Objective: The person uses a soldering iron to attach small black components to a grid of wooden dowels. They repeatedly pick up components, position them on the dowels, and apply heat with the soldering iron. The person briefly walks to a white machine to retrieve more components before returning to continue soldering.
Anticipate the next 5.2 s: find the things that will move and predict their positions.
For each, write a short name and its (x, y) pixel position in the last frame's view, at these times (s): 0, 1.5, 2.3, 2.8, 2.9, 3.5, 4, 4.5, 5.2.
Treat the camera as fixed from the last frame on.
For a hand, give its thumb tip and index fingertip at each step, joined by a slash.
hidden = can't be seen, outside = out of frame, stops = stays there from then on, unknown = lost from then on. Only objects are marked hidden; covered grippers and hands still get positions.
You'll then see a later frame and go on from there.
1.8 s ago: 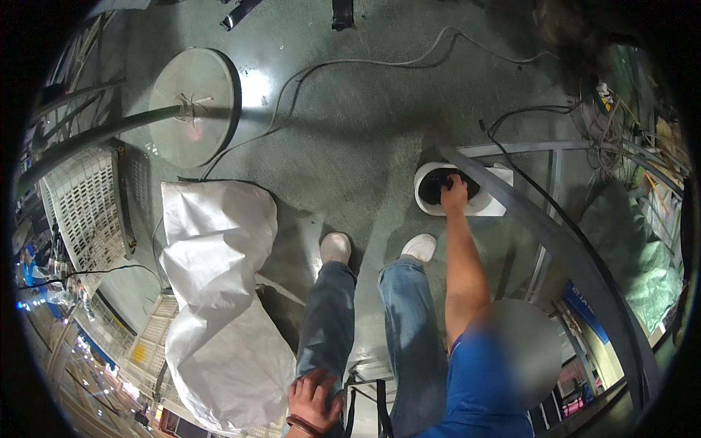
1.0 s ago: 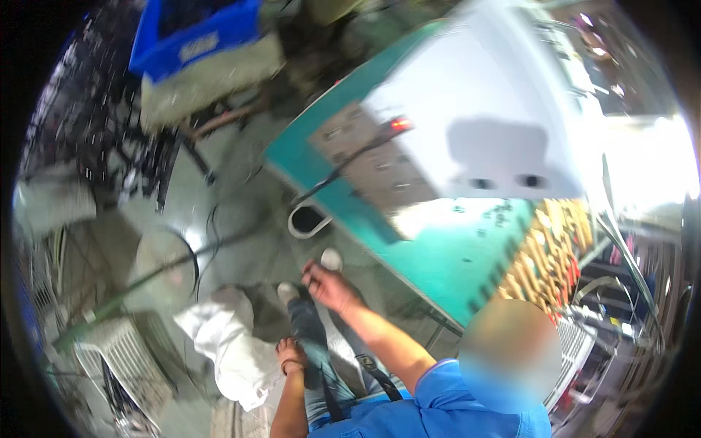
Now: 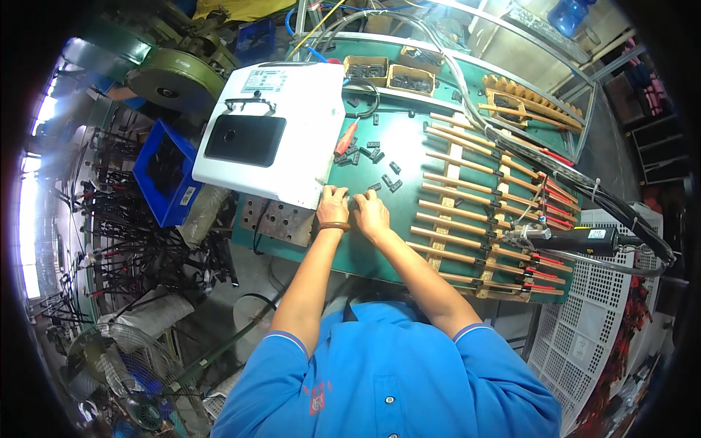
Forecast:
black corded electric screwdriver: (570, 240) (589, 196) (588, 169) (567, 263) (567, 269) (561, 267) (559, 268) (564, 262) (554, 276)
left hand: (346, 199)/(345, 191) (454, 230)/(457, 223) (476, 172)/(474, 168) (462, 270)/(468, 262) (466, 267)/(473, 258) (469, 269)/(475, 256) (463, 282)/(468, 266) (466, 279)/(469, 268) (468, 279)/(469, 272)
right hand: (358, 210)/(357, 199) (592, 170)/(606, 165) (579, 154)/(596, 147) (580, 245)/(594, 232) (577, 252)/(591, 239) (570, 250)/(582, 239) (566, 246)/(584, 238) (563, 241)/(582, 241) (551, 263)/(573, 251)

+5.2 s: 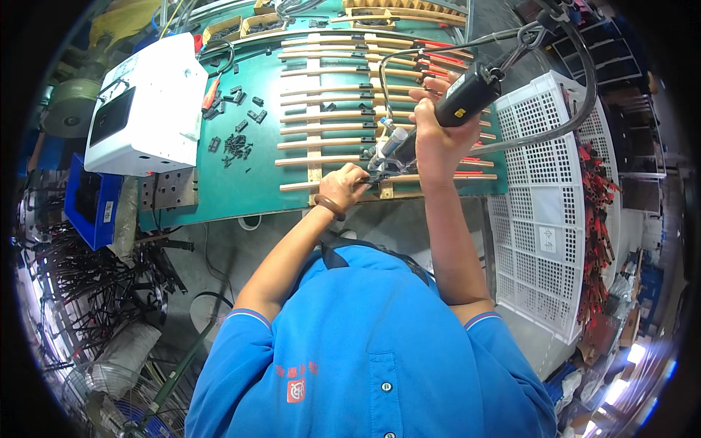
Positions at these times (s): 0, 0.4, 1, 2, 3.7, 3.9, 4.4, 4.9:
black corded electric screwdriver: (438, 118) (432, 120) (428, 122) (427, 133) (417, 143) (415, 142) (415, 138) (443, 116)
left hand: (368, 185)/(366, 177) (369, 184)/(366, 178) (369, 184)/(366, 178) (361, 187)/(360, 179) (356, 186)/(352, 178) stops
right hand: (423, 102)/(446, 79) (414, 104)/(438, 81) (407, 109)/(432, 88) (399, 120)/(415, 111) (387, 129)/(405, 121) (385, 131)/(404, 124) (385, 132)/(407, 118) (429, 92)/(445, 81)

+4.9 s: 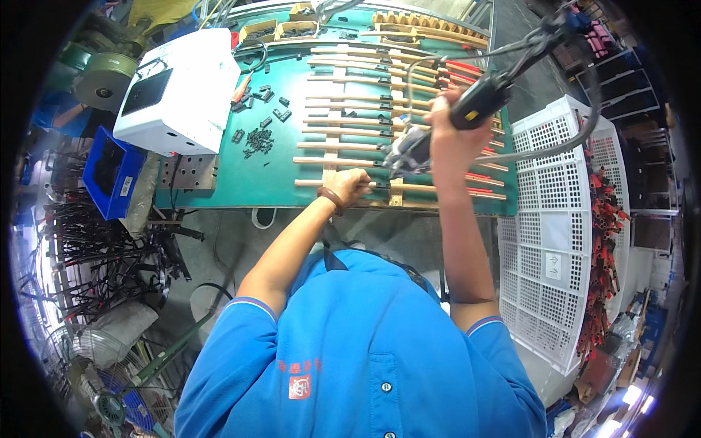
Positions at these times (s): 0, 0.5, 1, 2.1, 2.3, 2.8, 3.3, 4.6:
black corded electric screwdriver: (449, 124) (466, 106) (443, 93) (444, 119) (443, 121) (445, 124) (445, 126) (445, 118)
left hand: (368, 190)/(366, 181) (273, 170)/(270, 163) (268, 168)/(266, 166) (366, 187)/(368, 191) (365, 186)/(367, 191) (367, 185)/(371, 186) (367, 186)/(368, 185) (371, 172)/(370, 158)
right hand: (436, 100)/(452, 90) (465, 72)/(487, 62) (440, 65)/(459, 51) (432, 97)/(453, 78) (430, 97)/(451, 78) (432, 101)/(452, 82) (433, 102)/(454, 84) (430, 98)/(449, 84)

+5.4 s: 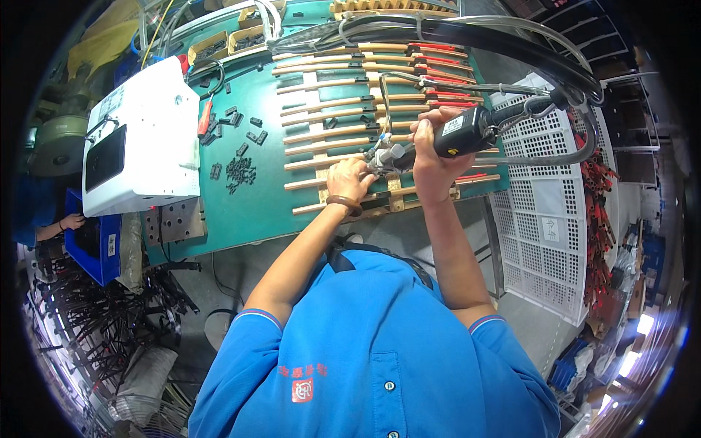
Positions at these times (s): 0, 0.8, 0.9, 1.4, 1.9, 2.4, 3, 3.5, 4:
black corded electric screwdriver: (444, 141) (427, 146) (426, 142) (431, 141) (433, 139) (432, 125) (464, 136) (455, 118) (451, 113)
left hand: (372, 178)/(366, 171) (354, 181)/(355, 175) (353, 180)/(355, 174) (355, 180)/(355, 175) (356, 180)/(356, 175) (355, 180)/(355, 173) (241, 181)/(237, 176) (343, 165)/(347, 153) (372, 162)/(368, 156)
right hand: (418, 125)/(438, 110) (398, 132)/(422, 116) (395, 130)/(413, 118) (403, 121)/(421, 115) (405, 121)/(425, 111) (422, 101)/(430, 91) (473, 100)/(490, 81) (452, 91)/(466, 78) (437, 92)/(454, 81)

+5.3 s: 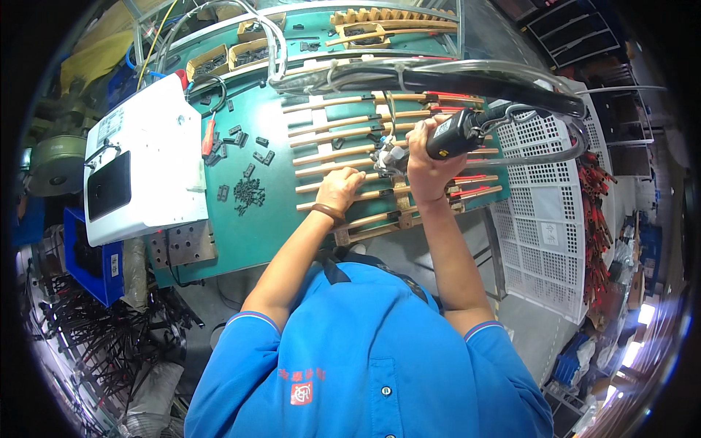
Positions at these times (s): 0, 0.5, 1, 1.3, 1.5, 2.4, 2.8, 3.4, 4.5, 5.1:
black corded electric screwdriver: (436, 142) (481, 106) (464, 121) (462, 128) (457, 132) (435, 138) (437, 131) (457, 93) (427, 125) (468, 80)
left hand: (359, 181)/(362, 177) (368, 167)/(369, 159) (376, 168)/(375, 161) (375, 168)/(372, 162) (375, 168)/(372, 163) (358, 171)/(358, 166) (357, 171)/(357, 165) (372, 154)/(372, 145) (364, 155)/(362, 149) (360, 144)/(359, 134)
right hand: (413, 130)/(431, 119) (478, 76)/(488, 67) (452, 101)/(464, 89) (442, 113)/(452, 99) (429, 115)/(446, 106) (419, 118)/(442, 106) (417, 116)/(427, 105) (443, 74)/(453, 66) (425, 106)/(429, 95) (464, 52)/(474, 48)

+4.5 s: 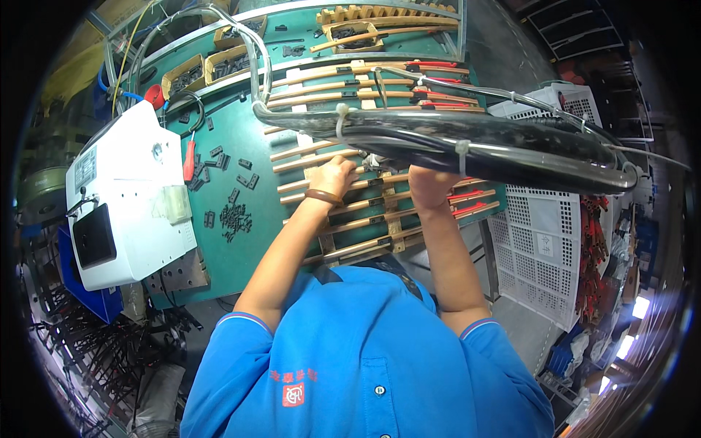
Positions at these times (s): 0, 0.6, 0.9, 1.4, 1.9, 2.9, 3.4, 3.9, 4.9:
black corded electric screwdriver: (422, 161) (475, 123) (461, 105) (434, 123) (441, 121) (443, 130) (435, 131) (435, 129) (420, 132)
left hand: (353, 173)/(351, 167) (349, 165)/(347, 155) (357, 157)/(357, 148) (359, 158)/(357, 148) (353, 151)/(349, 145) (358, 158)/(355, 143) (361, 155)/(358, 148) (361, 154)/(358, 147) (348, 160)/(345, 150)
right hand: (421, 137)/(425, 126) (474, 86)/(486, 80) (453, 76)/(464, 69) (428, 98)/(443, 92) (435, 96)/(445, 90) (442, 106)/(453, 96) (447, 104)/(460, 94) (444, 108)/(449, 102) (408, 108)/(430, 93)

